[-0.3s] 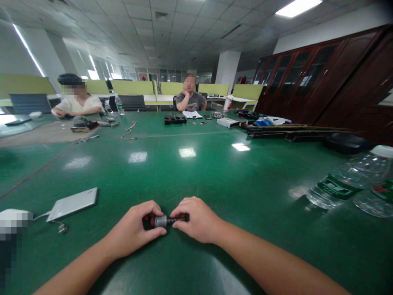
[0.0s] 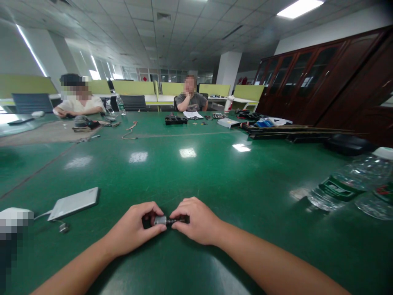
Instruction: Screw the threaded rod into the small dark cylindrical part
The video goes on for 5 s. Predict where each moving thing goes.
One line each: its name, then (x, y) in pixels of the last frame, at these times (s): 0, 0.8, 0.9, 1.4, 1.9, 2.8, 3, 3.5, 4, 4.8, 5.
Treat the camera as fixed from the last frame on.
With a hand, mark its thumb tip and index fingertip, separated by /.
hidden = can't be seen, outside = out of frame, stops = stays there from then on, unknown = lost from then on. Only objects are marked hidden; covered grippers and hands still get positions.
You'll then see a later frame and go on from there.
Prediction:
dark threaded rod: (180, 219) (179, 219) (180, 219) (182, 218) (184, 217) (193, 210) (180, 216) (180, 219) (179, 219) (182, 217) (184, 216)
right hand: (173, 227)/(170, 221) (172, 228)/(168, 221) (172, 228)/(169, 221) (175, 226)/(173, 221) (178, 224)/(176, 219) (187, 219)/(186, 216) (173, 224)/(172, 219) (173, 227)/(169, 219) (172, 226)/(169, 220) (175, 225)/(173, 220) (177, 224)/(175, 219)

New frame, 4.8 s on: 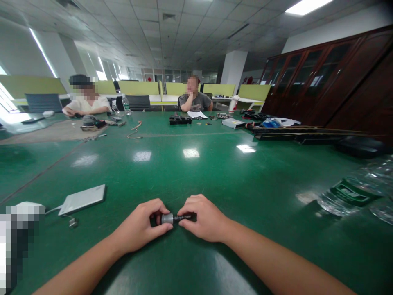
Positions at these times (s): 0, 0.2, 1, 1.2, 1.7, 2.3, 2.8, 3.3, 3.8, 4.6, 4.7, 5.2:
dark threaded rod: (187, 216) (189, 216) (201, 209) (198, 211) (185, 218) (186, 219) (188, 218) (190, 218) (201, 210) (185, 218) stops
right hand: (180, 224)/(178, 219) (182, 223)/(180, 218) (197, 216)/(196, 214) (191, 220)/(189, 216) (176, 226)/(175, 221) (178, 227)/(175, 221) (181, 226)/(179, 222) (183, 226)/(181, 222) (198, 217)/(195, 215) (176, 226)/(174, 220) stops

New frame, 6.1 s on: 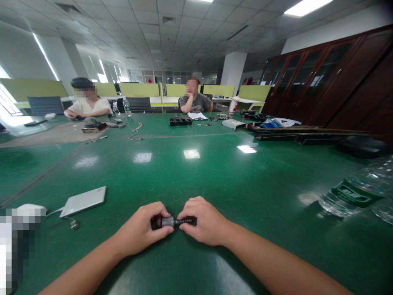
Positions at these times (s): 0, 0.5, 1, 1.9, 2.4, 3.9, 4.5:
dark threaded rod: (187, 220) (191, 220) (203, 211) (197, 211) (187, 220) (191, 220) (204, 210)
right hand: (181, 228)/(177, 224) (186, 227)/(182, 223) (199, 218)/(195, 217) (191, 218)/(189, 214) (176, 227)/(173, 222) (185, 228)/(183, 224) (200, 218)/(198, 215)

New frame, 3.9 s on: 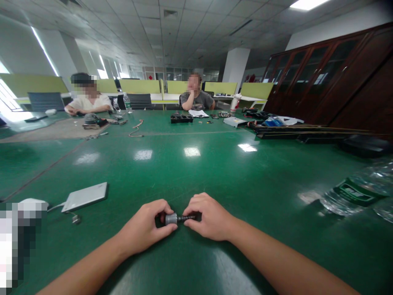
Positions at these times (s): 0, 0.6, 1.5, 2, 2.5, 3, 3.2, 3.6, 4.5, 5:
dark threaded rod: (192, 216) (205, 206) (190, 216) (188, 217) (189, 218) (191, 218) (191, 218) (194, 217) (188, 218) (188, 219)
right hand: (186, 224)/(184, 220) (201, 215)/(198, 211) (180, 225)/(178, 220) (181, 226)/(176, 220) unknown

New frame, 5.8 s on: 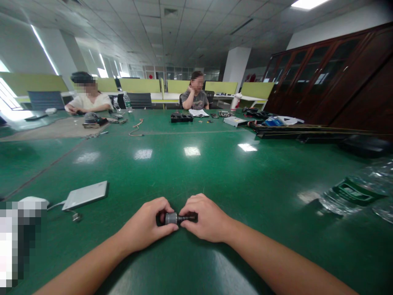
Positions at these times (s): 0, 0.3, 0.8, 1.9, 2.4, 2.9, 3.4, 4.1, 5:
dark threaded rod: (189, 217) (189, 217) (191, 217) (205, 208) (188, 214) (188, 216) (189, 216) (191, 215) (197, 214)
right hand: (183, 225)/(180, 220) (184, 224)/(181, 220) (185, 224)/(184, 220) (200, 218)/(198, 213) (182, 222)/(179, 217) (181, 223)/(177, 217) (183, 222)/(179, 218) (186, 223)/(182, 218) (192, 221)/(189, 218)

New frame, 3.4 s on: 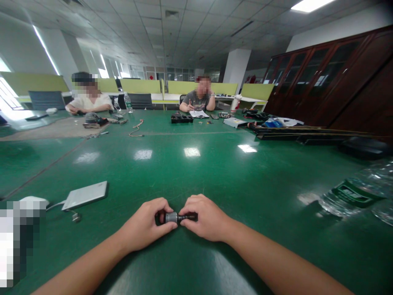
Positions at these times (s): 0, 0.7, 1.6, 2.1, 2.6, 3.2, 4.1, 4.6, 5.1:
dark threaded rod: (189, 216) (191, 216) (197, 215) (202, 211) (190, 217) (189, 218) (192, 218) (195, 217) (205, 210)
right hand: (182, 223)/(178, 219) (185, 223)/(182, 219) (192, 221)/(189, 219) (197, 220)/(194, 217) (183, 224)/(179, 220) (182, 226)/(178, 220) (186, 227)/(184, 222) (189, 226)/(189, 221) (201, 219)/(199, 215)

